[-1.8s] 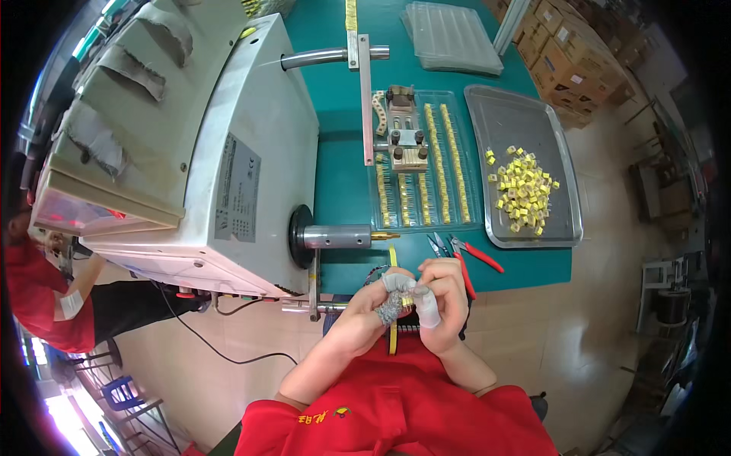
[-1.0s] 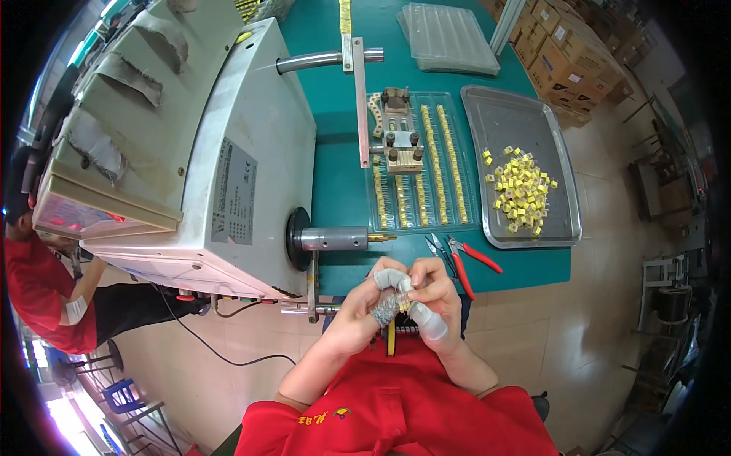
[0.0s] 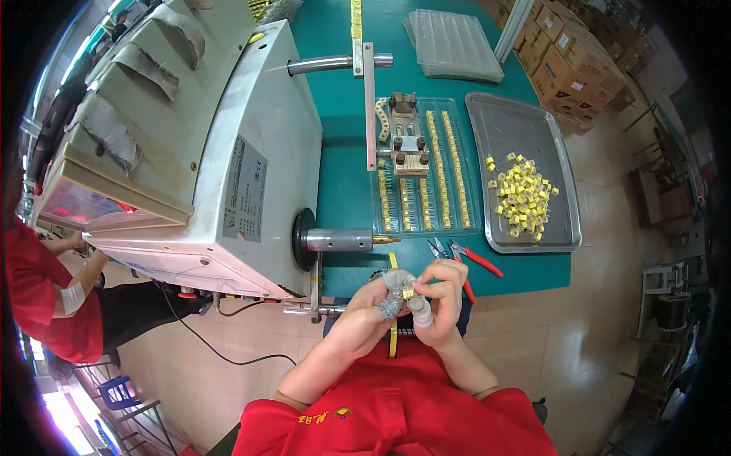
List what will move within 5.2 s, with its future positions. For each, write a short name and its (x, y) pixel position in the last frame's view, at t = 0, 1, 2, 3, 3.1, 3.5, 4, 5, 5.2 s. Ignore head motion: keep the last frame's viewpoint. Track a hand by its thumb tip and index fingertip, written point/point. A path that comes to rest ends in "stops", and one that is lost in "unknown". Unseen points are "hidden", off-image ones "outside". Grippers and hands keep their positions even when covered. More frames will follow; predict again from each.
small yellow-taped transformer bobbin: (408, 293) (412, 295) (424, 272) (437, 264) (455, 239) (454, 216) (453, 189) hidden hidden
left hand: (404, 299)/(414, 281) (407, 305)/(413, 281) (407, 294)/(419, 265) (399, 294)/(402, 299) (383, 334)/(375, 314) (422, 436)/(418, 392) (510, 398)/(500, 369) (455, 424)/(462, 378) (460, 422)/(465, 381)
right hand: (406, 295)/(419, 288) (398, 307)/(420, 289) (425, 286)/(433, 275) (443, 270)/(443, 257) (463, 246)/(465, 228) (470, 252)/(481, 228) (462, 198)/(464, 188) (391, 148)/(389, 137) (395, 148)/(390, 138)

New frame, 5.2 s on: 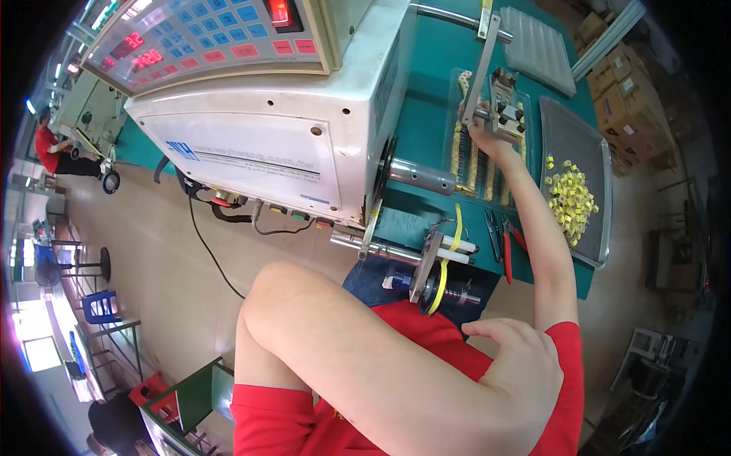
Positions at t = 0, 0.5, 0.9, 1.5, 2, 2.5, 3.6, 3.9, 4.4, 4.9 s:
small yellow-taped transformer bobbin: hidden hidden hidden hidden (513, 131) (496, 249) (452, 251) (454, 257) stops
left hand: (506, 384)/(516, 341) (509, 357)/(513, 312) (486, 304)/(470, 237) (458, 304)/(466, 256) (471, 312)/(478, 283) (479, 252)/(482, 250) (439, 249)/(459, 246) (447, 258)/(464, 251) (442, 264)/(461, 241) (452, 259)/(462, 240)
right hand: (466, 119)/(462, 110) (477, 109)/(476, 93) (474, 107)/(474, 87) (484, 99)/(482, 84) (515, 136)/(520, 130) (495, 250)/(502, 248) (463, 257)/(473, 242) (450, 267)/(465, 250) (447, 264)/(459, 252) (448, 267)/(465, 255)

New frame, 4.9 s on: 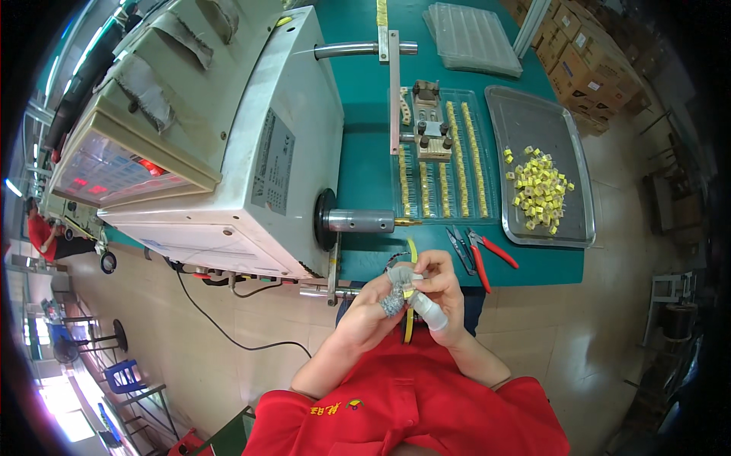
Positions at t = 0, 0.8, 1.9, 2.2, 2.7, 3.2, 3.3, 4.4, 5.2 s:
small yellow-taped transformer bobbin: (408, 293) (410, 290) (405, 283) (415, 273) (404, 284) (407, 293) (408, 295) (424, 281) (418, 285)
left hand: (403, 297)/(418, 272) (406, 301)/(418, 274) (399, 285)/(408, 261) (401, 281)/(397, 259) (393, 290)/(410, 269) (402, 302)/(417, 277) (403, 303)/(416, 278) (421, 289)/(430, 268) (410, 293)/(422, 271)
right hand: (407, 302)/(418, 289) (401, 298)/(421, 283) (403, 290)/(413, 267) (415, 282)/(426, 260) (409, 292)/(415, 268) (407, 289)/(418, 277) (408, 289)/(418, 278) (430, 289)/(436, 277) (409, 298)/(425, 278)

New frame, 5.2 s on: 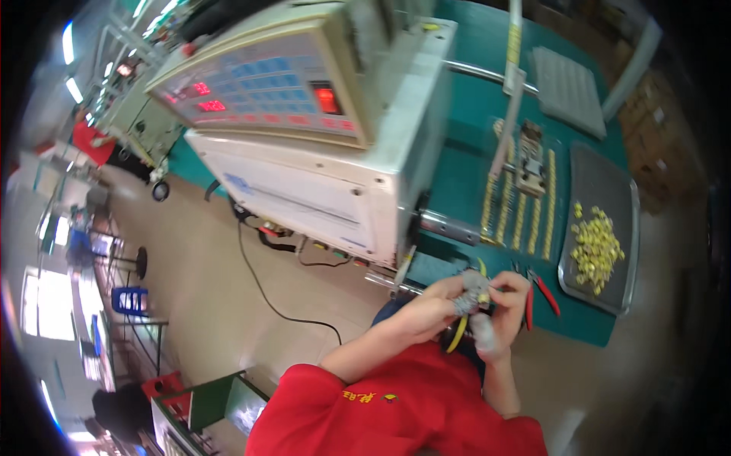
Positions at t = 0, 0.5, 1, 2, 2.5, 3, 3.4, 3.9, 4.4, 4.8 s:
small yellow-taped transformer bobbin: (483, 299) (475, 301) (474, 296) (479, 287) (477, 296) (474, 286) (473, 290) (479, 297) (477, 282) (507, 235)
left hand: (474, 305)/(489, 288) (472, 307)/(485, 292) (473, 303)/(483, 281) (477, 302)/(472, 269) (478, 314)/(476, 282) (471, 298)/(476, 269) (474, 303)/(476, 269) (481, 304)/(475, 273) (468, 290)/(482, 271) (454, 280)/(469, 291)
right hand: (472, 308)/(492, 295) (459, 311)/(487, 299) (461, 306)/(484, 291) (477, 302)/(490, 290) (471, 308)/(485, 301) (469, 299)/(486, 272) (467, 303)/(484, 278) (469, 310)/(487, 282) (480, 294)/(499, 263) (513, 247)/(516, 236)

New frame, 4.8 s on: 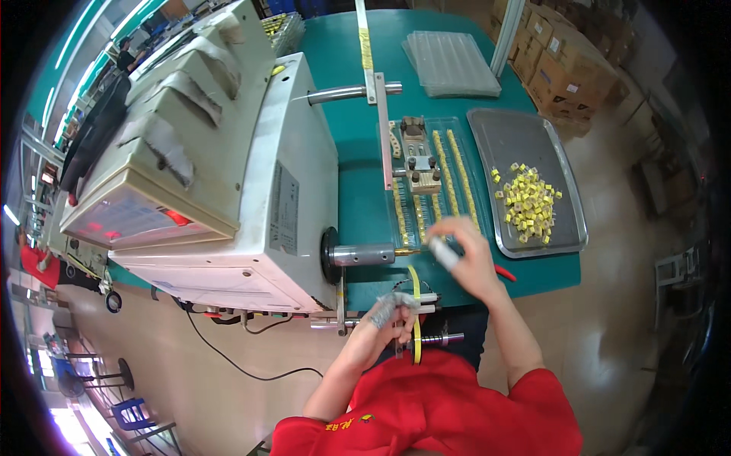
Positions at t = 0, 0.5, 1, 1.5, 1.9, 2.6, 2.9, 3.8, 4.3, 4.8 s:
small yellow-taped transformer bobbin: hidden hidden hidden hidden (444, 238) (423, 316) (412, 309) (403, 315) (404, 316) (407, 311)
left hand: (390, 301)/(411, 304) (378, 332)/(395, 334) (373, 330)/(391, 332) (373, 334)/(389, 333) (393, 307)/(424, 320) (409, 320)/(432, 311) (397, 318)/(418, 303) (388, 318)/(415, 295) (393, 321)/(412, 289) (388, 320)/(415, 298)
right hand: (439, 244)/(437, 233) (407, 176)/(401, 163) (412, 167)/(403, 156) (402, 162)/(400, 149) (455, 239)/(457, 234) (430, 315)/(434, 302) (416, 318)/(420, 300) (408, 324)/(411, 310) (409, 321)/(411, 311) (405, 316)/(420, 303)

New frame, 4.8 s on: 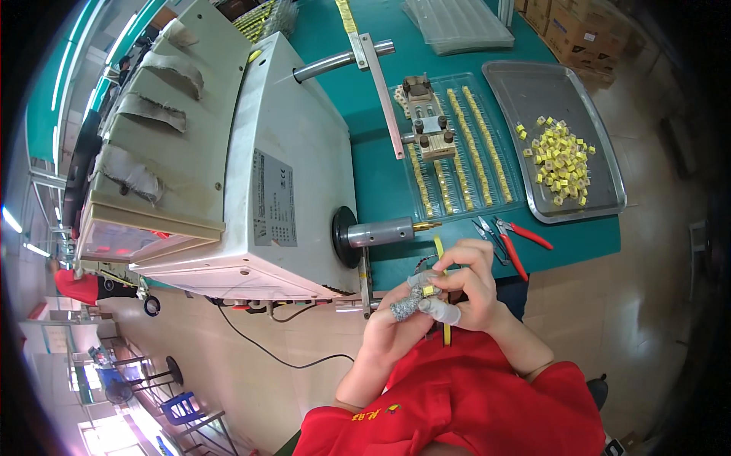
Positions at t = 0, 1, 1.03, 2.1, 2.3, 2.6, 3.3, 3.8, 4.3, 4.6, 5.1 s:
left hand: (406, 303)/(437, 276) (423, 294)/(425, 274) (424, 294)/(424, 272) (402, 292)/(425, 267) (409, 292)/(430, 270) (421, 298)/(437, 274) (423, 302)/(429, 276) (419, 303)/(425, 276) (410, 295)/(422, 268) stops
right hand: (426, 296)/(441, 282) (428, 296)/(436, 281) (428, 295)/(435, 280) (424, 294)/(427, 273) (424, 294)/(431, 276) (426, 293)/(436, 283) (438, 290)/(438, 288) (425, 301)/(430, 289) (424, 297)/(427, 282) (421, 297)/(429, 283) (422, 300)/(433, 283)

